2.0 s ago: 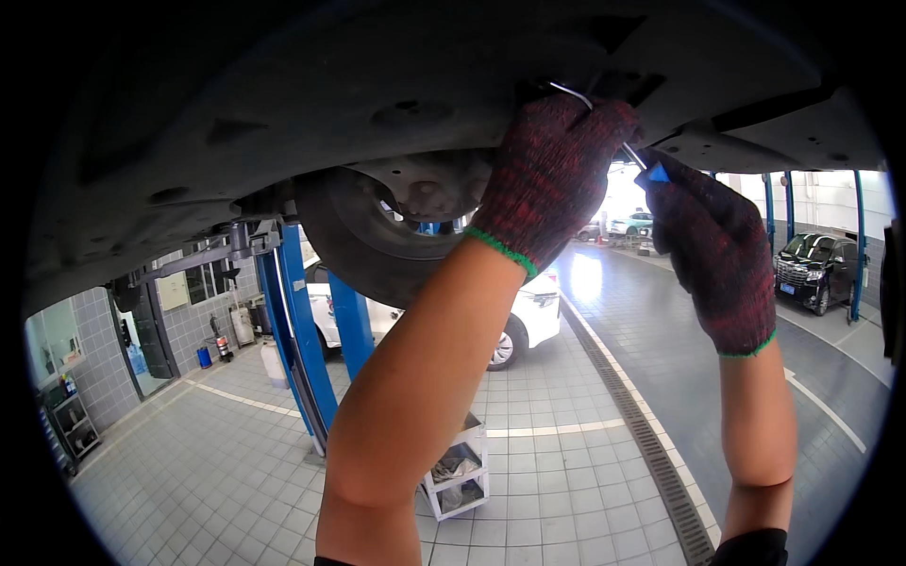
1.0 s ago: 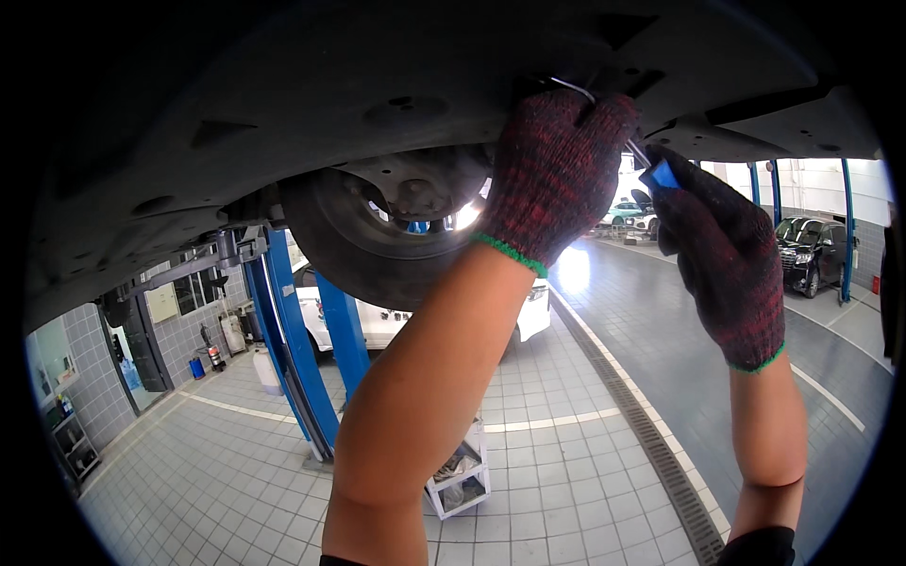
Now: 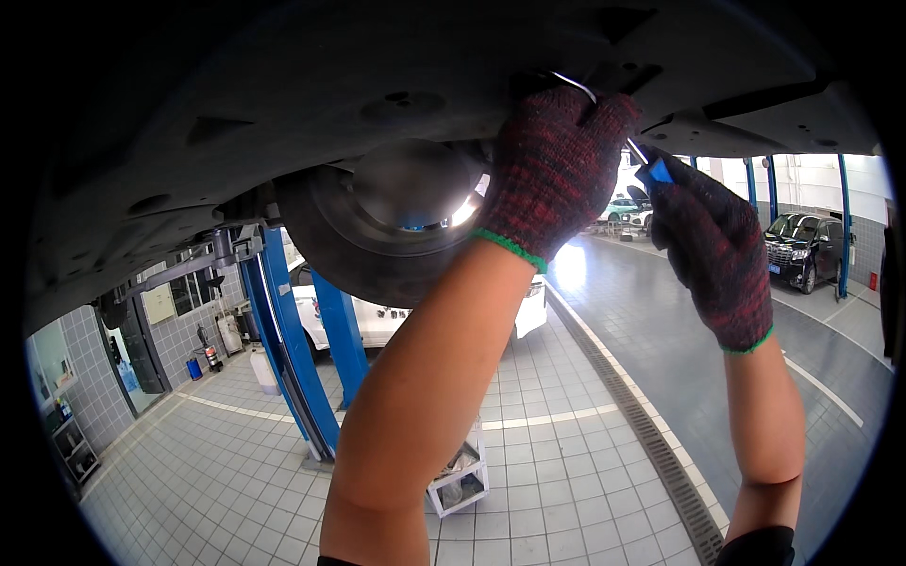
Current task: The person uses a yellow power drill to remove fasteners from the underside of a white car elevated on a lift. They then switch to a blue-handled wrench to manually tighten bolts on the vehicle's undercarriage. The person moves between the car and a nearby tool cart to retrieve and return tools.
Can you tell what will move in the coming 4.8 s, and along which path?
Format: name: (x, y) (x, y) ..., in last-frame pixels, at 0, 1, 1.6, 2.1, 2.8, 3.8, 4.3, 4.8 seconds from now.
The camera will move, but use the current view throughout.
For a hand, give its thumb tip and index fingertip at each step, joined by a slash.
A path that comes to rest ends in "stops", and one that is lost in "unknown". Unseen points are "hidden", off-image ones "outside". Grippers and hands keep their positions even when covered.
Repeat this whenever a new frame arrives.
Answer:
blue-handled forked pry tool: (640, 154) (625, 135) (638, 163) (621, 166) (642, 138) (537, 287) (447, 185) (434, 208)
left hand: (599, 134)/(623, 116) (596, 136)/(614, 101) (591, 142)/(625, 117) (608, 138)/(612, 129) (603, 126)/(629, 102) (541, 236)/(571, 192) (403, 353)/(382, 217) (461, 323)/(405, 215)
right hand: (672, 195)/(648, 170) (655, 177)/(643, 158) (666, 198)/(643, 179) (644, 207)/(626, 180) (670, 183)/(651, 158) (542, 331)/(504, 274) (384, 276)/(415, 170) (419, 214)/(409, 143)

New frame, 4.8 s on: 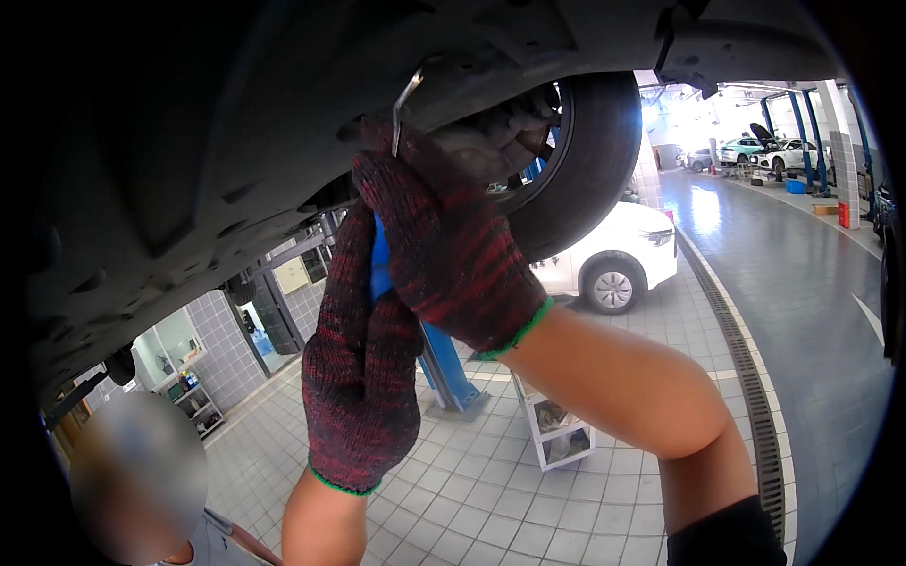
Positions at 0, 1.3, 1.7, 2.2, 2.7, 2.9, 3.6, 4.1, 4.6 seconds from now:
blue-handled forked pry tool: (382, 212) (375, 203) (370, 175) (507, 238) (564, 160) (568, 142) (575, 114) (580, 110) (526, 32)
left hand: (393, 304)/(357, 224) (368, 266)/(348, 204) (374, 267)/(357, 207) (497, 318)/(483, 263) (523, 130)/(522, 93) (523, 107)/(527, 82) (521, 70)/(534, 59) (523, 71)/(534, 60) (499, 82)/(526, 75)
right hand: (380, 216)/(362, 162) (356, 210)/(347, 163) (366, 245)/(344, 196) (494, 289)/(479, 270) (585, 209)/(586, 206) (584, 195)/(591, 185) (606, 184)/(591, 139) (615, 173)/(580, 131) (587, 107)/(561, 104)

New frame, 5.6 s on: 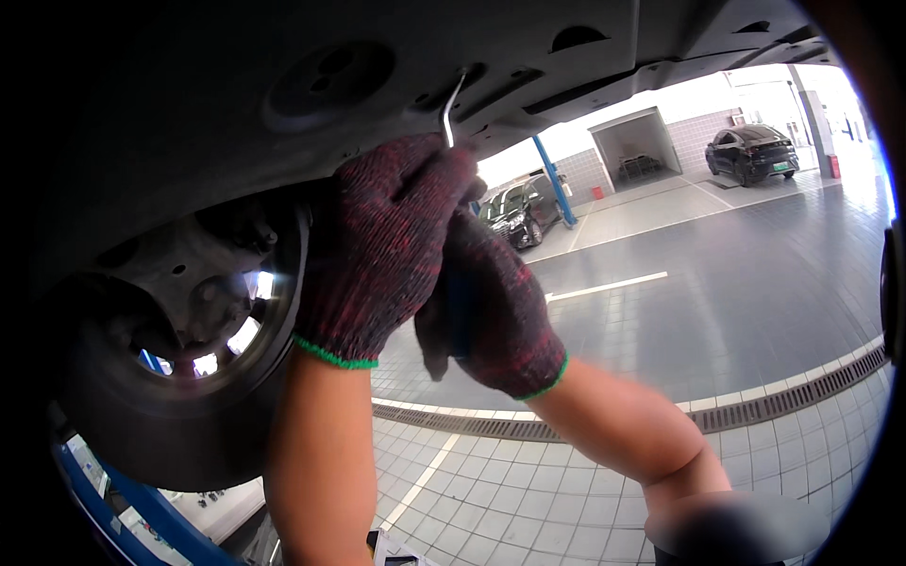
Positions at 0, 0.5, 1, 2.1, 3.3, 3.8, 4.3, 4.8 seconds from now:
blue-handled forked pry tool: (450, 141) (418, 140) (412, 131) (396, 150) (426, 121) (427, 223) (403, 227) (403, 152)
left hand: (461, 177)/(464, 163) (413, 182)/(432, 158) (380, 180)/(410, 151) (399, 209)/(428, 166) (411, 175)/(430, 144) (431, 145)/(428, 142) (419, 166)/(439, 141) (379, 193)/(399, 141)
right hand: (421, 266)/(408, 220) (368, 317)/(382, 212) (337, 301)/(360, 207) (344, 323)/(364, 225) (407, 219)/(407, 180) (402, 221)/(377, 182) (441, 190)/(361, 223) (329, 237)/(338, 195)

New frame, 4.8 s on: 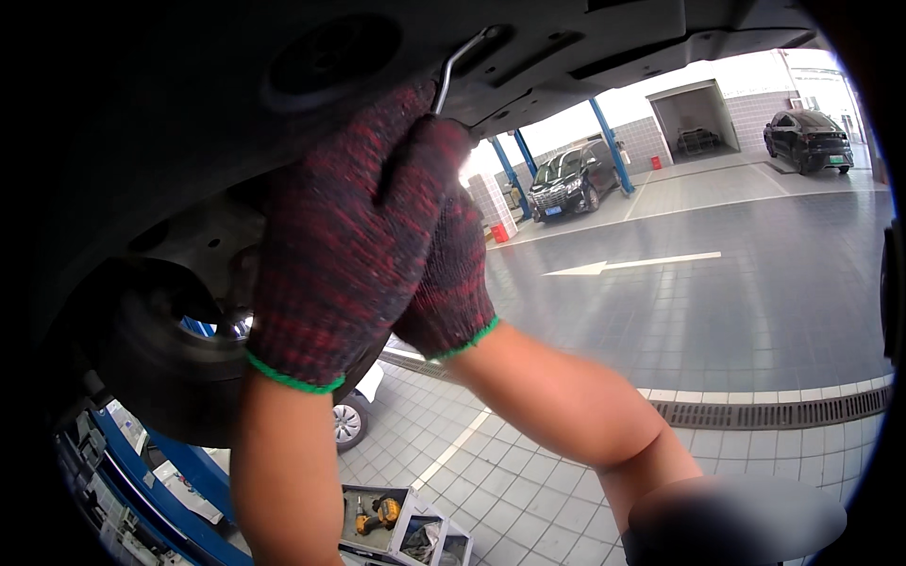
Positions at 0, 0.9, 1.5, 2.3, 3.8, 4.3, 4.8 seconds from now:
blue-handled forked pry tool: (437, 109) (439, 113) (431, 113) (430, 70) (573, 138) (574, 116) (563, 112)
left hand: (408, 154)/(429, 98) (474, 241)/(408, 139) (458, 277)/(398, 175) (367, 256)/(325, 160) (545, 114)/(532, 102) (540, 80)/(519, 73) (513, 77)/(491, 58)
right hand: (362, 199)/(373, 156) (345, 243)/(381, 144) (336, 233)/(370, 144) (304, 205)/(323, 144) (575, 170)/(572, 164) (574, 144)/(572, 134) (565, 142)/(556, 136)

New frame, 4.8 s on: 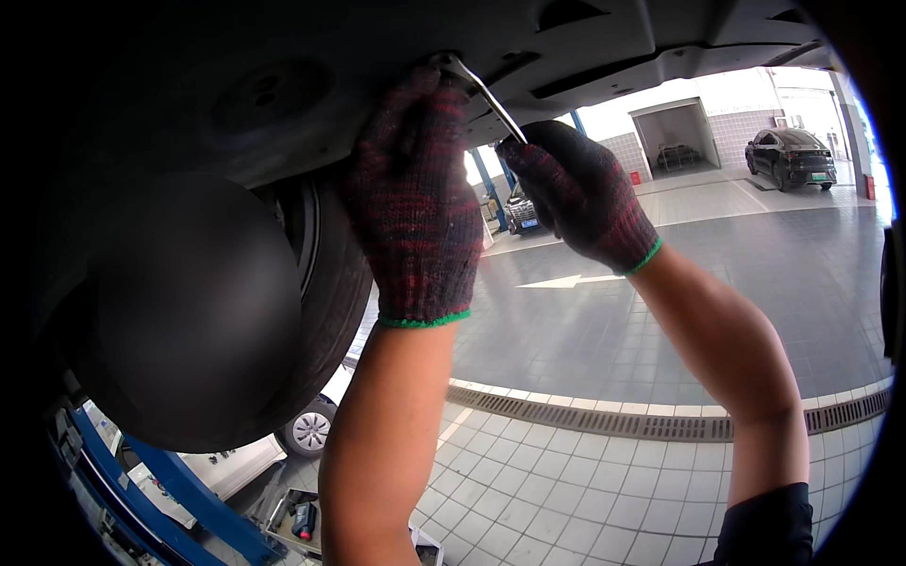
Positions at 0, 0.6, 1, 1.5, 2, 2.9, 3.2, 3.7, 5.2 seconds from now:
blue-handled forked pry tool: (517, 133) (514, 132) (508, 135) (517, 122) (532, 119) (543, 93) (544, 101) (563, 96) (550, 92)
left hand: (456, 100)/(439, 80) (478, 97)/(456, 82) (477, 95)/(456, 81) (481, 91)/(458, 79) (455, 91)/(442, 74) (450, 87)/(432, 68) (447, 95)/(427, 76) (521, 64)/(504, 68) (427, 91)/(434, 100)
right hand: (515, 164)/(510, 157) (513, 160)/(503, 157) (510, 161)/(499, 161) (515, 149)/(512, 141) (529, 146)/(532, 128) (549, 126)/(561, 121) (558, 139)/(554, 116) (603, 125)/(584, 103) (603, 111)/(579, 88)

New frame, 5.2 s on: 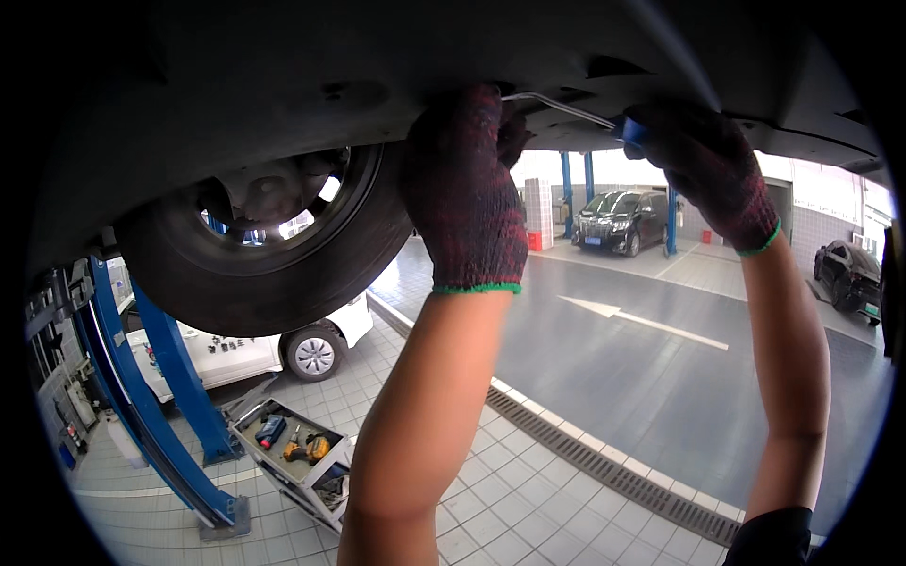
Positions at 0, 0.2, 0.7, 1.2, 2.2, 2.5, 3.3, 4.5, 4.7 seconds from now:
blue-handled forked pry tool: (602, 123) (584, 201) (506, 547) (441, 531) (273, 516) (271, 477) hidden hidden hidden
left hand: (477, 95)/(488, 103) (482, 201)/(484, 193) (476, 549)/(473, 553) outside (250, 546)/(242, 546) (233, 538)/(232, 546) outside outside outside
right hand: (648, 156)/(631, 127) (631, 230)/(613, 204) (531, 554)/(521, 541) (456, 541)/(449, 540) (273, 527)/(279, 528) (269, 486)/(276, 490) (245, 424)/(253, 433) (249, 460)/(249, 452) (247, 503)/(248, 502)

